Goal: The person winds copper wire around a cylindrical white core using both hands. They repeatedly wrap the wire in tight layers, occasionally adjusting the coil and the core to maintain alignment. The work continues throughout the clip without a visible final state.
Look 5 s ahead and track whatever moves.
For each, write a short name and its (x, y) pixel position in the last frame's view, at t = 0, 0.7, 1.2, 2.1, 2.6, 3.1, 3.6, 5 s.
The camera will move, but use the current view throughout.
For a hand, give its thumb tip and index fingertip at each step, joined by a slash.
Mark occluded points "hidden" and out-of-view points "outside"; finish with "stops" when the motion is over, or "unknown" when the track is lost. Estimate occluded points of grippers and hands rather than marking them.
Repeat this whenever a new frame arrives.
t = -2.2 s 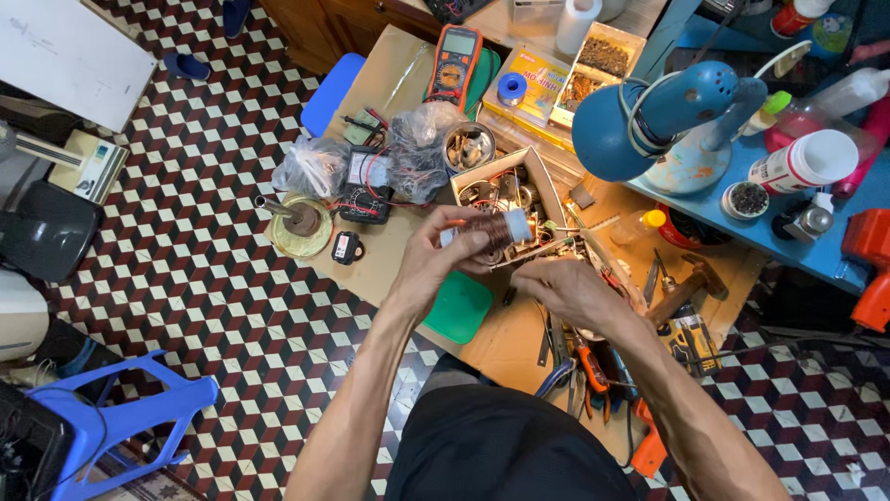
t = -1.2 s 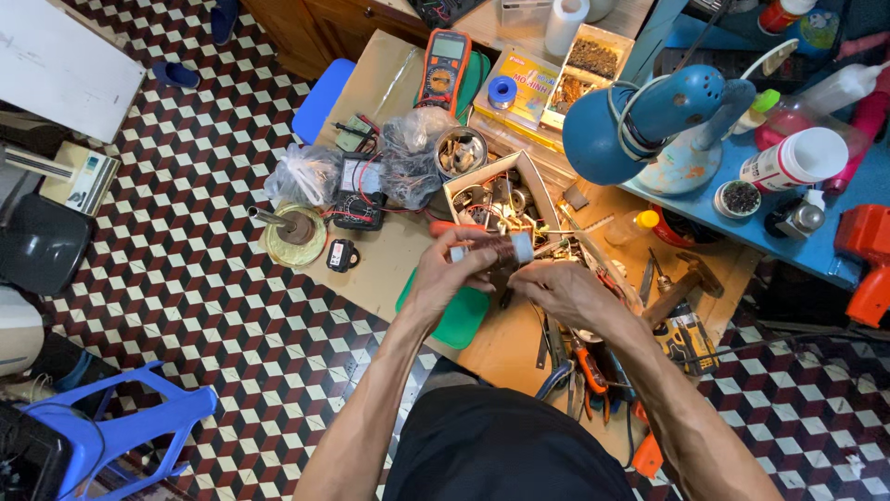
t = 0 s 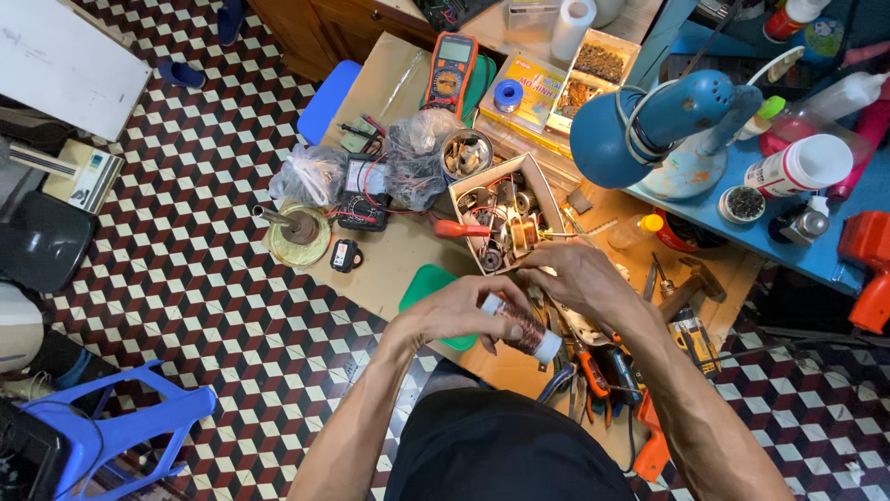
white spool of copper wire: (521, 327) (486, 272) (487, 270) (494, 280) (487, 271) (485, 260) (488, 265) (487, 275)
left hand: (514, 331)/(518, 312) (499, 275)/(489, 267) (503, 274)/(489, 262) (503, 283)/(495, 272) (496, 275)/(485, 264) (501, 267)/(483, 258) (494, 266)/(489, 256) (499, 277)/(488, 269)
right hand: (528, 275)/(522, 267) (529, 292)/(538, 293) (517, 304)/(518, 302) (531, 285)/(536, 286) (518, 302)/(520, 301) stops

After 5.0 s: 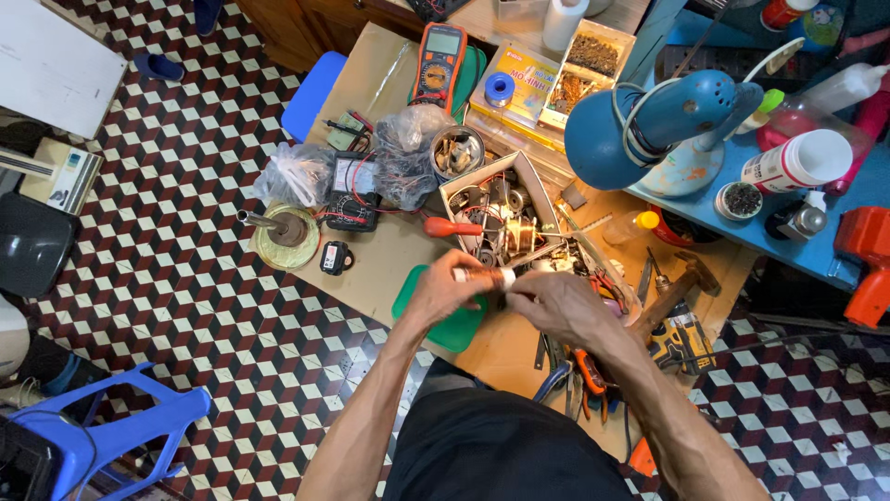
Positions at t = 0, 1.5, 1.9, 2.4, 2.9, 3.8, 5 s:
white spool of copper wire: (485, 277) (495, 253) (491, 268) (499, 298) (499, 257) (529, 316) (525, 310)
left hand: (498, 280)/(486, 271) (492, 258)/(491, 245) (500, 276)/(486, 258) (504, 305)/(501, 286) (499, 265)/(493, 249) (523, 331)/(515, 301) (516, 318)/(513, 299)
right hand: (516, 299)/(516, 298) (512, 293)/(511, 292) (511, 291)/(514, 291) (522, 282)/(522, 276) (520, 283)/(513, 275) (552, 309)/(540, 310) (557, 301)/(548, 328)

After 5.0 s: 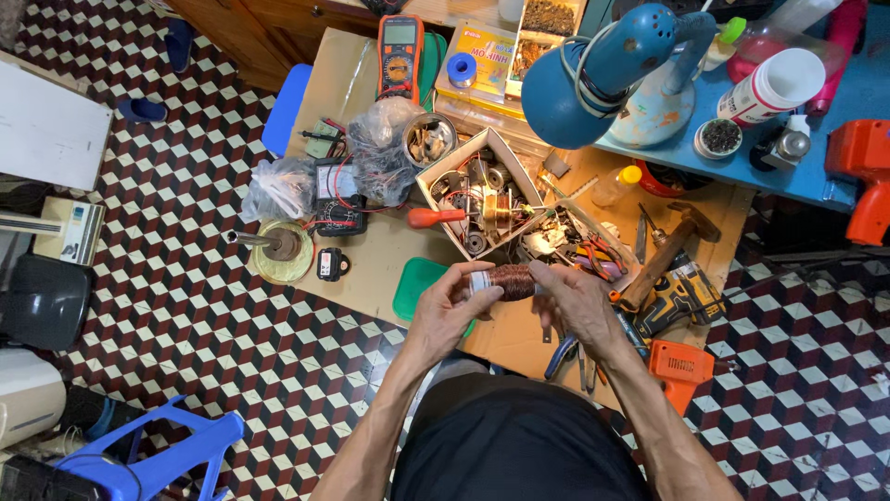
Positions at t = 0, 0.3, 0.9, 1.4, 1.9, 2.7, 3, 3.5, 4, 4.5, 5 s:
white spool of copper wire: (506, 283) (506, 283) (502, 279) (498, 269) (469, 245) (497, 133) (409, 171) (345, 166) (276, 140) (303, 120) (320, 103)
red-handled rod with transformer bobbin: (477, 214) (477, 214) (477, 214) (477, 214) (477, 214) (477, 214) (477, 214) (455, 228) (441, 238) (447, 207) (454, 172)
left hand: (493, 291)/(492, 273) (485, 277)/(485, 287) (494, 287)/(488, 264) (494, 279)/(485, 263) (475, 258)/(468, 245) (464, 142)/(487, 138) (368, 159)/(418, 156) (298, 156)/(367, 173) (227, 117)/(302, 147) (261, 90)/(331, 129) (279, 75)/(346, 109)
right hand: (537, 269)/(536, 297) (531, 276)/(523, 270) (534, 270)/(528, 275) (522, 269)/(517, 265) (489, 267)/(481, 259) (531, 186)/(513, 189) (487, 244)/(471, 238) (450, 224)/(467, 232) (448, 233)/(445, 241) (468, 205)/(464, 204) (470, 172)/(466, 176)

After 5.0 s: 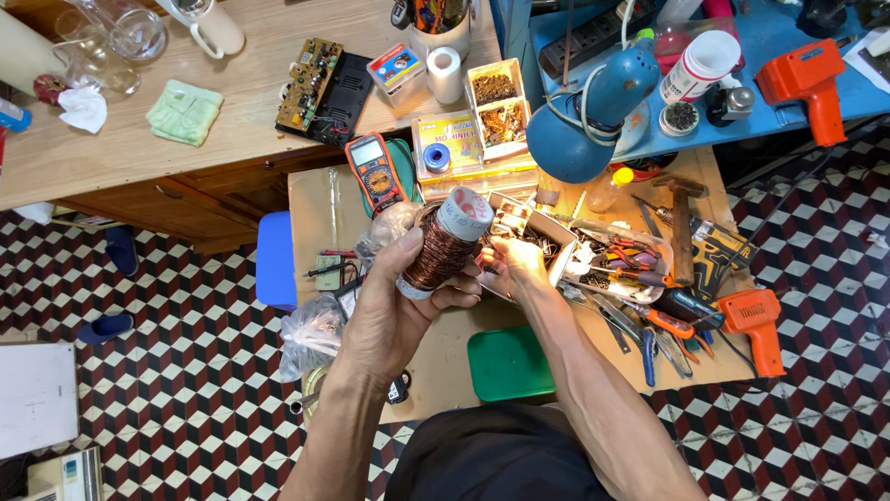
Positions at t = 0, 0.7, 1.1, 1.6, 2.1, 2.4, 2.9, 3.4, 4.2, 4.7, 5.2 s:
white spool of copper wire: (444, 244) (451, 242) (466, 258) (501, 308) (531, 310) (588, 361) (567, 358) (589, 362) (555, 334) (559, 333) (569, 333)
red-handled rod with transformer bobbin: (495, 242) (541, 271) stops
left hand: (407, 237)/(460, 237) (417, 233)/(465, 227) (437, 250)/(480, 248) (477, 309)/(498, 293) (539, 319)/(524, 296) (596, 371)/(573, 349) (580, 364)/(552, 353) (595, 365)/(579, 344) (573, 330)/(544, 328) (578, 334)/(547, 326) (582, 333)/(552, 321)
right hand: (494, 235)/(491, 240) (619, 233)/(611, 227) (656, 241)/(660, 233) (591, 356)/(567, 360) (591, 341)/(591, 359) (586, 282)/(596, 298) (574, 316)/(575, 309) (571, 307)/(561, 300) (582, 320)/(578, 315) (566, 302)/(567, 298) (561, 297)/(560, 291)

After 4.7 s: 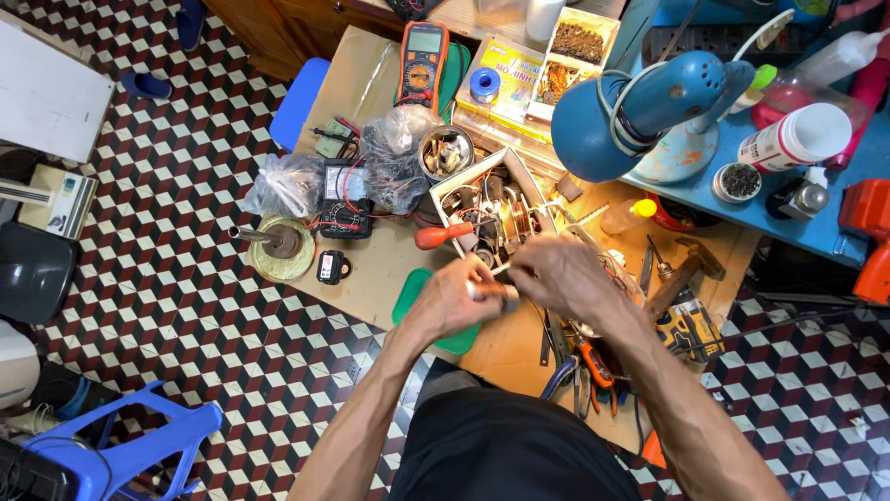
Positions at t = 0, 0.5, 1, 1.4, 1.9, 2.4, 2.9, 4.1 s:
white spool of copper wire: (492, 292) (500, 297) (512, 301) (483, 245) (471, 206) (450, 171) (460, 149) (484, 208)
left hand: (506, 302)/(487, 281) (510, 303)/(493, 279) (515, 306)/(506, 286) (484, 249)/(482, 240) (479, 210)/(472, 201) (455, 173)/(452, 169) (464, 151)/(459, 144) (498, 221)/(484, 196)
right hand: (516, 271)/(522, 269) (517, 266)/(522, 262) (518, 252)/(517, 247) (508, 266)/(503, 267) (508, 250)/(511, 251) (506, 218)/(511, 220) (500, 208)/(504, 207) (522, 193)/(526, 194)

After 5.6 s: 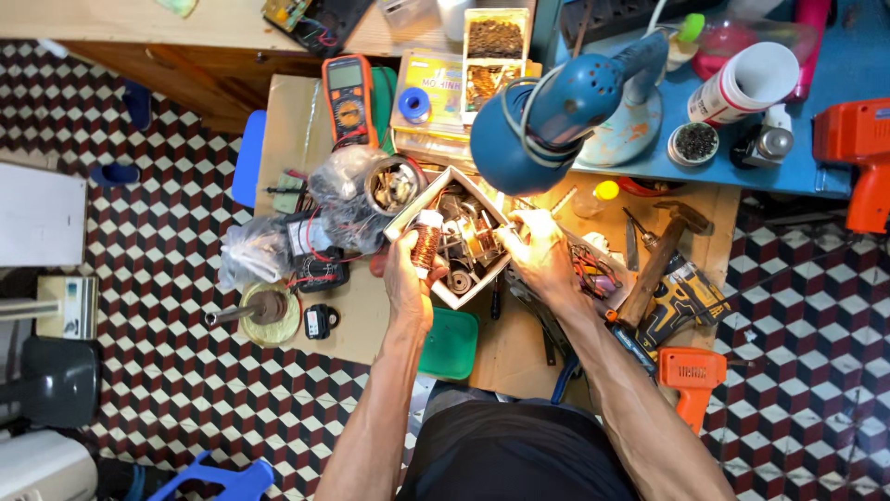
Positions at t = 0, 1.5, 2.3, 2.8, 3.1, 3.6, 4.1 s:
white spool of copper wire: (424, 245) (445, 235) stops
left hand: (409, 235)/(419, 227) (429, 230)/(431, 220) (429, 232)/(432, 220) (430, 233)/(435, 220) stops
right hand: (503, 232)/(513, 216) (489, 224)/(493, 234) (491, 230)/(483, 224) (485, 234)/(489, 225) (480, 230)/(480, 229) (478, 226)/(480, 226) (489, 216)/(491, 219)

